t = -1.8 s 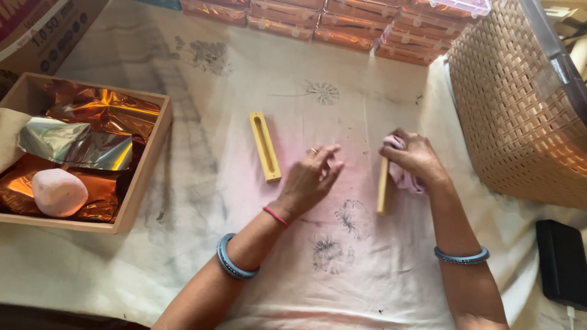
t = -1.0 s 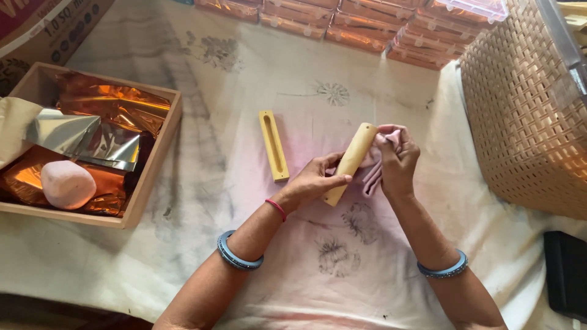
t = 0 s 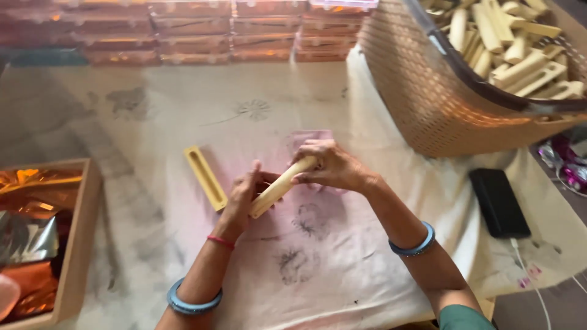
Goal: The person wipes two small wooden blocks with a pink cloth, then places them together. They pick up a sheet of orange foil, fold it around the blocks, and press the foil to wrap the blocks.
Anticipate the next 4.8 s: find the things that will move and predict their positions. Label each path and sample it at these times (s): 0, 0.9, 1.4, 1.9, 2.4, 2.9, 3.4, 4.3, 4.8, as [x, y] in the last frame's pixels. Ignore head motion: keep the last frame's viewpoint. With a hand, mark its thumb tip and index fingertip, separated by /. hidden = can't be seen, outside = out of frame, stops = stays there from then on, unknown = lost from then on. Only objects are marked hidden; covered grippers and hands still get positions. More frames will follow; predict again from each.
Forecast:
pink cloth: [310, 143] [310, 143] [310, 143] [310, 143] [310, 143] [310, 143] [306, 162] [261, 150] [272, 128]
grooved wooden block: hidden hidden hidden hidden [533, 48] [355, 111] [274, 162] [273, 166] [275, 155]
left hand: [260, 165]/[282, 179] [267, 169]/[278, 173] [274, 174]/[279, 177] [274, 175]/[280, 175] [274, 176]/[280, 176] [259, 159]/[280, 158] [255, 157]/[268, 156] [256, 163]/[273, 163] [273, 174]/[272, 159]

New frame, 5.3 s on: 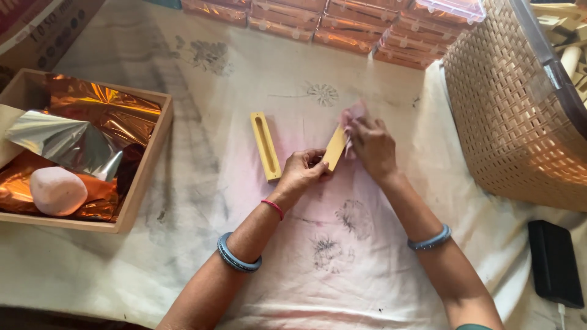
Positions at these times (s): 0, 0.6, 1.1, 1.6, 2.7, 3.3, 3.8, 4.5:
pink cloth: [353, 119] [342, 149] [337, 143] [355, 143] [346, 165] [364, 160] [355, 161] [345, 165]
left hand: [326, 161]/[330, 152] [323, 162]/[332, 158] [334, 163]/[336, 174] [338, 176]/[342, 151] [336, 178]/[335, 147] [337, 177]/[339, 148] [334, 175]/[337, 148] [329, 174]/[338, 149]
right hand: [346, 135]/[348, 125] [341, 169]/[340, 155] [342, 164]/[339, 150] [355, 143]/[351, 133] [347, 162]/[340, 155] [364, 152]/[359, 143] [353, 165]/[344, 155] [343, 174]/[334, 160]

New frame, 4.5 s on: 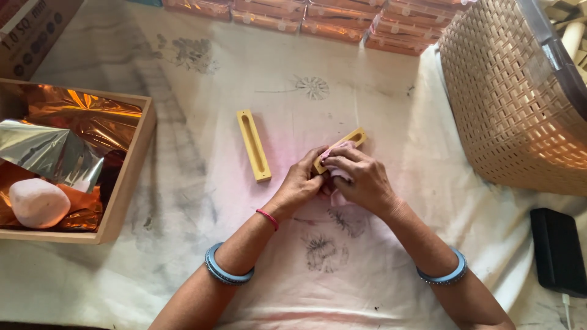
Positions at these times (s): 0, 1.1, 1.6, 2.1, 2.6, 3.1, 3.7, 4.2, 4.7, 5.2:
pink cloth: [338, 165] [347, 153] [325, 152] [352, 156] [326, 157] [326, 161] [359, 161] [357, 162] [333, 196] [352, 172]
left hand: [323, 174]/[331, 147] [313, 146]/[326, 159] [302, 142]/[327, 153] [305, 144]/[323, 164] [301, 146]/[320, 167] [304, 147]/[321, 167] [336, 176]/[329, 163] [331, 176]/[328, 157] [327, 177]/[328, 157] [331, 181]/[331, 155]
right hand: [336, 173]/[327, 159] [347, 157]/[342, 138] [327, 179]/[314, 154] [355, 152]/[357, 128] [334, 175]/[319, 155] [334, 175]/[323, 157] [365, 150]/[359, 134] [357, 151]/[357, 136] [334, 178]/[327, 170] [354, 157]/[351, 148]

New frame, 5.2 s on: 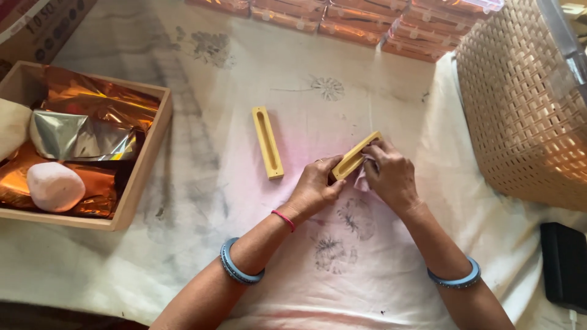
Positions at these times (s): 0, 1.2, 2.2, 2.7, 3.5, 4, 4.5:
pink cloth: [365, 174] [367, 169] [376, 167] [362, 180] [349, 159] [373, 181] [351, 195]
grooved wooden block: [356, 156] [349, 165] [351, 154] [331, 152] [360, 160] [345, 151] [324, 146]
left hand: [343, 182]/[344, 155] [334, 178]/[339, 140] [334, 166]/[330, 145] [327, 154]/[313, 126] [334, 167]/[336, 141] [336, 158]/[326, 145] [329, 147]/[322, 129]
right hand: [368, 159]/[365, 150] [369, 154]/[369, 149] [381, 146]/[387, 145] [360, 161]/[363, 161] [345, 178]/[338, 152] [369, 159]/[368, 152] [347, 178]/[346, 168]

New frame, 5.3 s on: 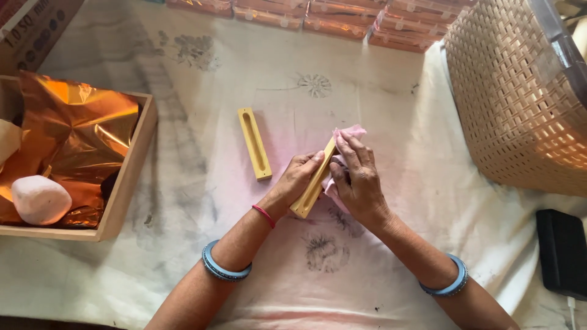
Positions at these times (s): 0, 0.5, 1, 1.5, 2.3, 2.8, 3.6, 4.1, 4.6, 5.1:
pink cloth: [340, 160] [328, 183] [319, 198] [316, 208] [346, 195] [348, 196] [436, 182] stops
grooved wooden block: [254, 143] [254, 143] [254, 143] [254, 143] [254, 143] [246, 147] [235, 152] [236, 154] [283, 162] [308, 162]
grooved wooden block: [316, 178] [312, 173] [310, 171] [312, 170] [243, 123] [257, 139] [270, 142] [274, 141] [308, 148] [326, 155]
left hand: [323, 153]/[337, 160] [315, 145]/[333, 153] [309, 144]/[324, 151] [317, 147]/[329, 148] [250, 116]/[228, 99] [246, 113]/[235, 108] [252, 119]/[262, 130] [243, 117]/[252, 120] [276, 128]/[267, 118] [312, 152]/[315, 141]
right hand: [334, 164]/[339, 135] [320, 188]/[315, 180] [319, 201]/[310, 195] [315, 209]/[308, 206] [347, 165]/[341, 160] [348, 165]/[343, 161] [290, 161]/[310, 128] [272, 169]/[285, 133] [315, 169]/[316, 149] [335, 179]/[335, 155]

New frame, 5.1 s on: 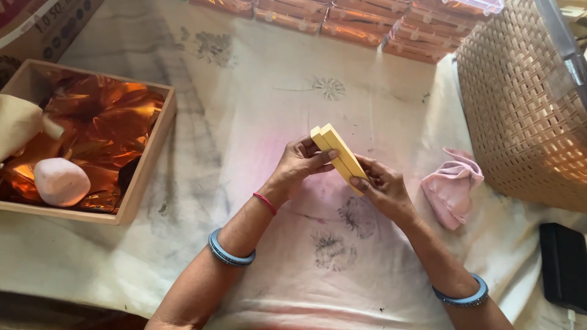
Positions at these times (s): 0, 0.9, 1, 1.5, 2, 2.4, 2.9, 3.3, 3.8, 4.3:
grooved wooden block: [337, 160] [336, 166] [337, 166] [330, 156] [332, 155] [351, 161] [349, 159] [350, 159] [351, 159] [358, 154]
grooved wooden block: [346, 156] [347, 161] [347, 162] [339, 149] [342, 149] [357, 150] [354, 150] [355, 149] [356, 151] [363, 146]
left hand: [334, 153]/[336, 142] [341, 166]/[343, 151] [341, 166]/[344, 152] [328, 145]/[329, 141] [328, 144]/[328, 140] [324, 145]/[311, 118] [315, 154]/[318, 125] [313, 151]/[319, 128] [313, 151]/[319, 130] [322, 155]/[323, 126]
right hand: [353, 180]/[353, 157] [351, 185]/[353, 158] [350, 185]/[353, 158] [372, 166]/[360, 153] [359, 176]/[356, 154] [374, 174]/[379, 146] [370, 174]/[376, 147] [372, 174]/[375, 150] [370, 176]/[377, 146] [378, 169]/[385, 144]

